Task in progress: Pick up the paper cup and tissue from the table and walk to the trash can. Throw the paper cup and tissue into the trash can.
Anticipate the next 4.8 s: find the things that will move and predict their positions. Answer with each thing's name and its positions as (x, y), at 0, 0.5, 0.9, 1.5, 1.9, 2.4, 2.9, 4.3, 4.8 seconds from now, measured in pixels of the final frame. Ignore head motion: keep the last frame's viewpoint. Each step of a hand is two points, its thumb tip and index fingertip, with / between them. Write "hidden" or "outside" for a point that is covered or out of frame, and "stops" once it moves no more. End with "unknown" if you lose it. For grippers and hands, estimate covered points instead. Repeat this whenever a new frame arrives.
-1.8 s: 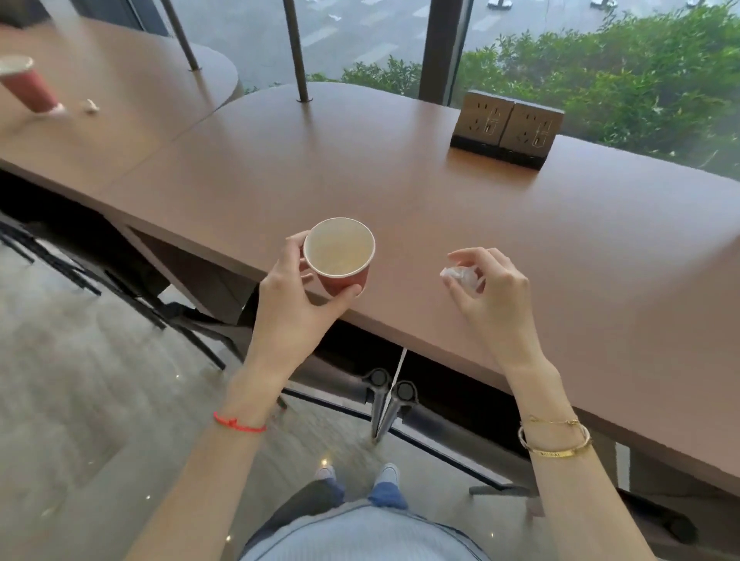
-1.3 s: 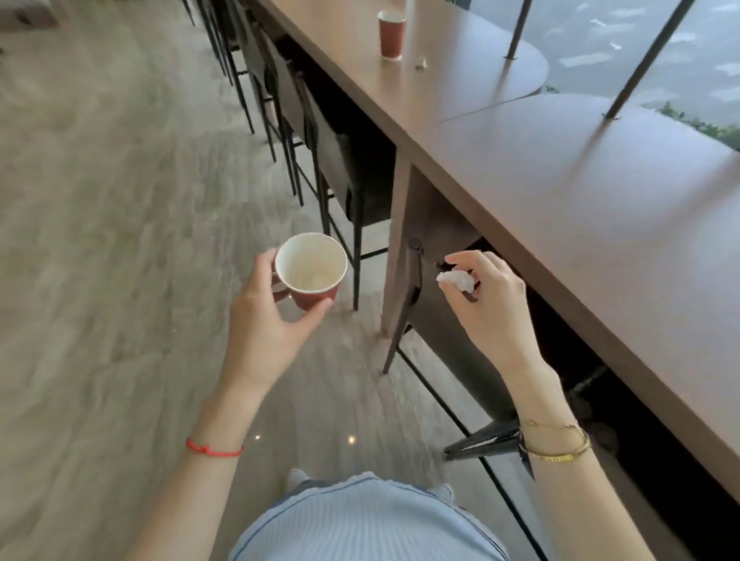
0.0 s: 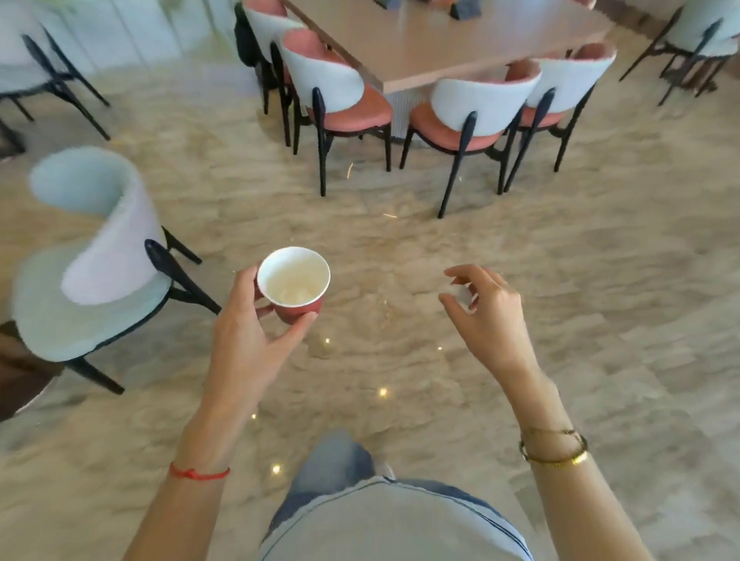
red paper cup: (294, 283) (217, 145) (189, 59) outside outside outside outside outside outside
crumpled white tissue: (464, 296) (328, 148) (286, 78) outside outside outside outside outside outside
left hand: (315, 318)/(272, 266) (237, 164)/(203, 132) (205, 73)/(177, 45) outside outside outside outside outside outside
right hand: (443, 296)/(448, 274) (318, 148)/(318, 136) (274, 78)/(276, 69) outside outside outside outside outside outside

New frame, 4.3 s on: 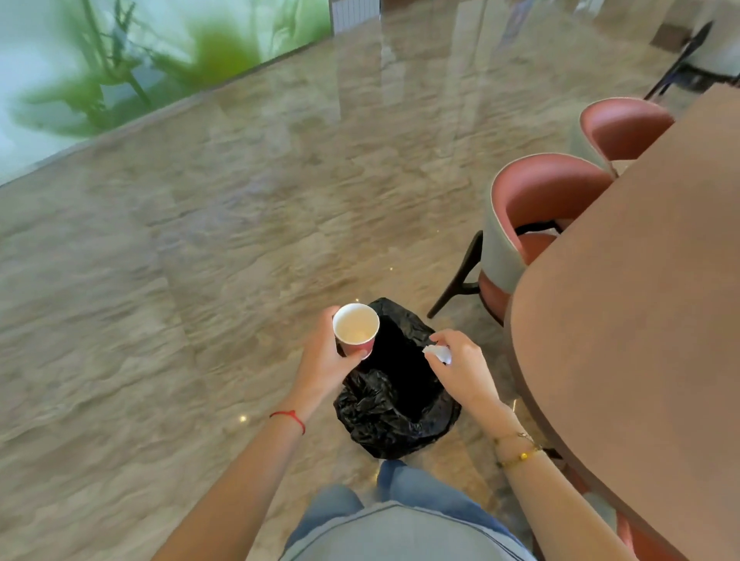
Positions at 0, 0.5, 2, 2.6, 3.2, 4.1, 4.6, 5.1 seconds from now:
red paper cup: (356, 329) (374, 320) hidden hidden hidden hidden hidden hidden
crumpled white tissue: (438, 353) (402, 335) hidden hidden hidden hidden hidden hidden
left hand: (368, 353)/(344, 313) (369, 300)/(363, 268) outside unknown
right hand: (428, 350)/(432, 338) (434, 305)/(440, 293) outside unknown

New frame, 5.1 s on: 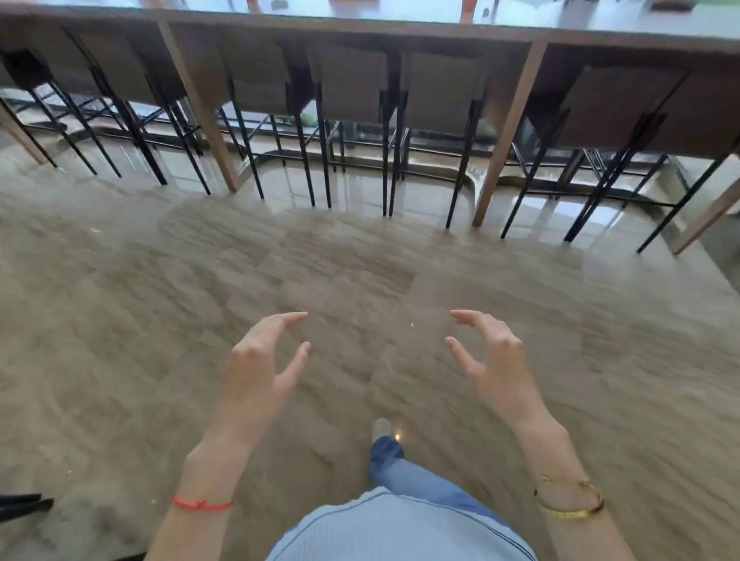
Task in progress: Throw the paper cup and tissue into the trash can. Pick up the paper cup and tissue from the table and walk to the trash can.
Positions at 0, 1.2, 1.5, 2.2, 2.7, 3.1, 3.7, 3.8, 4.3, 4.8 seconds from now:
red paper cup: (468, 6) (468, 6) (468, 6) (468, 6) (468, 6) (471, 1) (424, 7) (414, 9) (372, 44) (361, 112)
small white tissue wad: hidden (487, 13) (487, 13) (487, 13) (487, 13) (487, 12) (463, 13) (453, 14) (398, 39) (352, 89)
left hand: (304, 348)/(306, 318) (372, 60)/(374, 49) (397, 44)/(399, 33) outside (471, 2)/outside (472, 1)/outside (435, 9)/outside (427, 10)/outside (389, 44)/(369, 35) (378, 107)/(364, 108)
right hand: (448, 343)/(451, 318) (428, 84)/(432, 75) (446, 62)/(451, 55) outside (485, 11)/(487, 7) (486, 9)/(486, 8) (462, 12)/(462, 9) (454, 12)/(453, 10) (401, 40)/(397, 37) (358, 90)/(351, 88)

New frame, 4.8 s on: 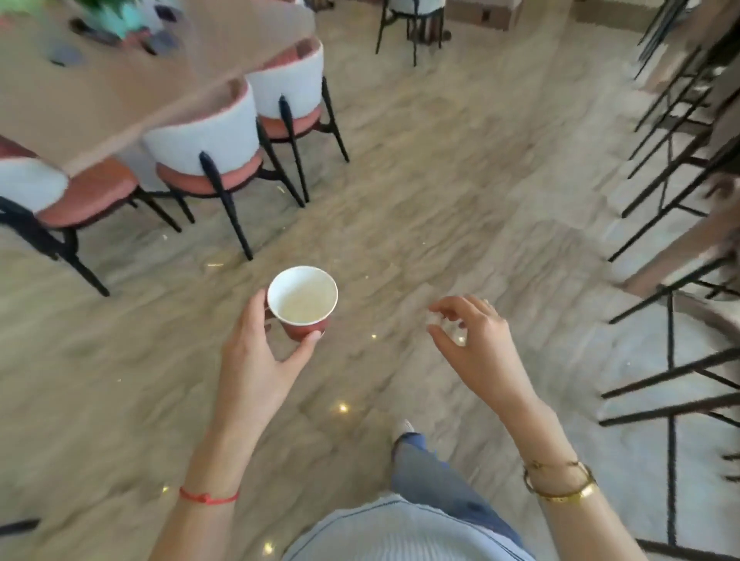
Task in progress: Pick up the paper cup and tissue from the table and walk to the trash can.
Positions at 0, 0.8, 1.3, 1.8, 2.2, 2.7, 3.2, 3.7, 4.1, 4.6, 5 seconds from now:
red paper cup: (303, 302) (12, 235) outside outside outside outside outside outside outside outside outside
small white tissue wad: (437, 318) (137, 173) outside outside outside outside outside outside outside outside outside
left hand: (319, 339)/(275, 293) (54, 247)/outside outside outside outside outside outside outside outside outside outside
right hand: (433, 329)/(433, 314) (144, 183)/(135, 174) outside outside outside outside outside outside outside outside outside

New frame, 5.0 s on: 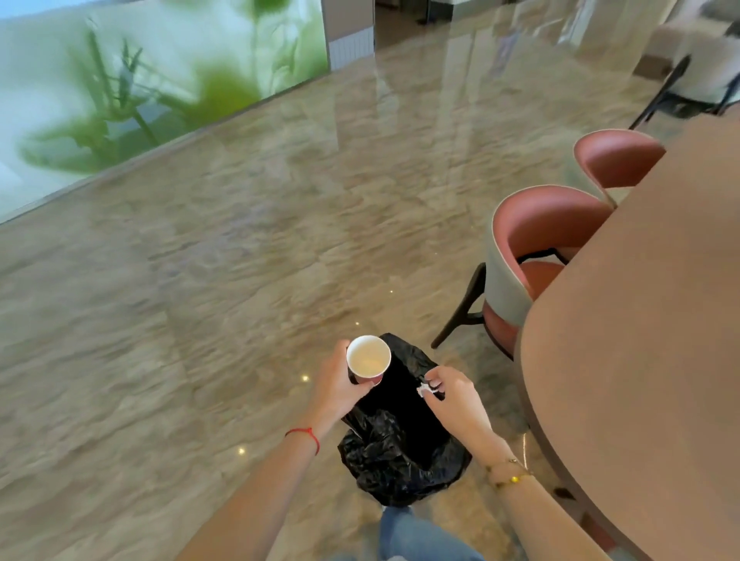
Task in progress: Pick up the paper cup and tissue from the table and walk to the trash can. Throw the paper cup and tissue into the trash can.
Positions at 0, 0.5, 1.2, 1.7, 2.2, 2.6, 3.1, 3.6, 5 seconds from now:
red paper cup: (368, 359) (387, 360) hidden hidden hidden hidden hidden hidden hidden
small white tissue wad: (427, 389) (405, 382) hidden hidden hidden hidden hidden hidden hidden
left hand: (384, 378)/(359, 350) (379, 326)/(373, 301) (379, 362)/(394, 340) outside unknown
right hand: (423, 390)/(426, 378) (450, 327)/(453, 313) (495, 477)/(514, 459) outside unknown

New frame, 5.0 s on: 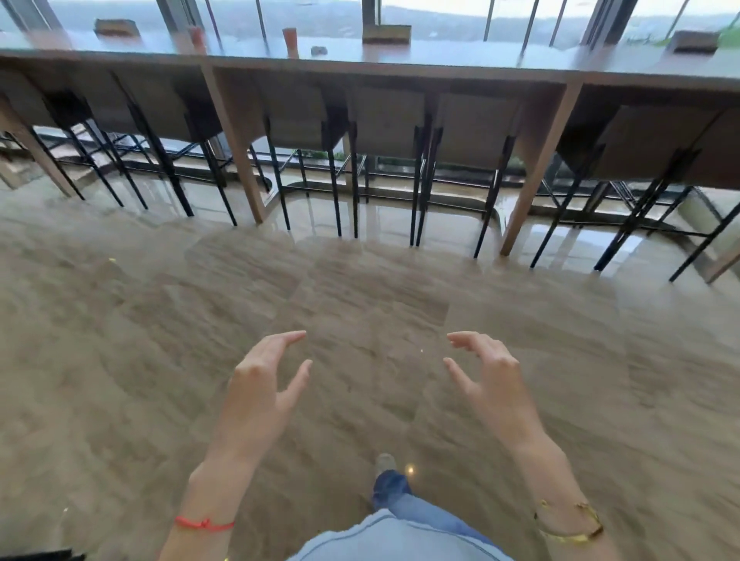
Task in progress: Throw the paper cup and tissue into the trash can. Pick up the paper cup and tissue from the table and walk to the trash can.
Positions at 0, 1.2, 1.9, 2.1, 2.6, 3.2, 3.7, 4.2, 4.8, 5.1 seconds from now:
red paper cup: (290, 41) (290, 41) (290, 41) (290, 41) (290, 41) (293, 39) (275, 39) (239, 60) (218, 114) (243, 149)
large crumpled white tissue: (319, 50) (319, 50) (319, 50) (319, 50) (319, 50) (317, 50) (306, 46) (267, 56) (221, 93) (214, 121)
left hand: (307, 368)/(306, 339) (285, 105)/(283, 96) (283, 50)/(279, 42) (280, 41)/(276, 32) (284, 33)/(274, 18) (296, 40)/(283, 27) (281, 41)/(270, 30) (251, 59)/(233, 51) (235, 109)/(214, 104) (254, 141)/(243, 140)
right hand: (446, 366)/(446, 344) (343, 115)/(343, 107) (324, 53)/(324, 47) (319, 45)/(319, 40) (312, 40)/(315, 32) (317, 49)/(314, 48) (306, 45)/(302, 42) (265, 57)/(262, 52) (224, 96)/(220, 92) (219, 126)/(214, 122)

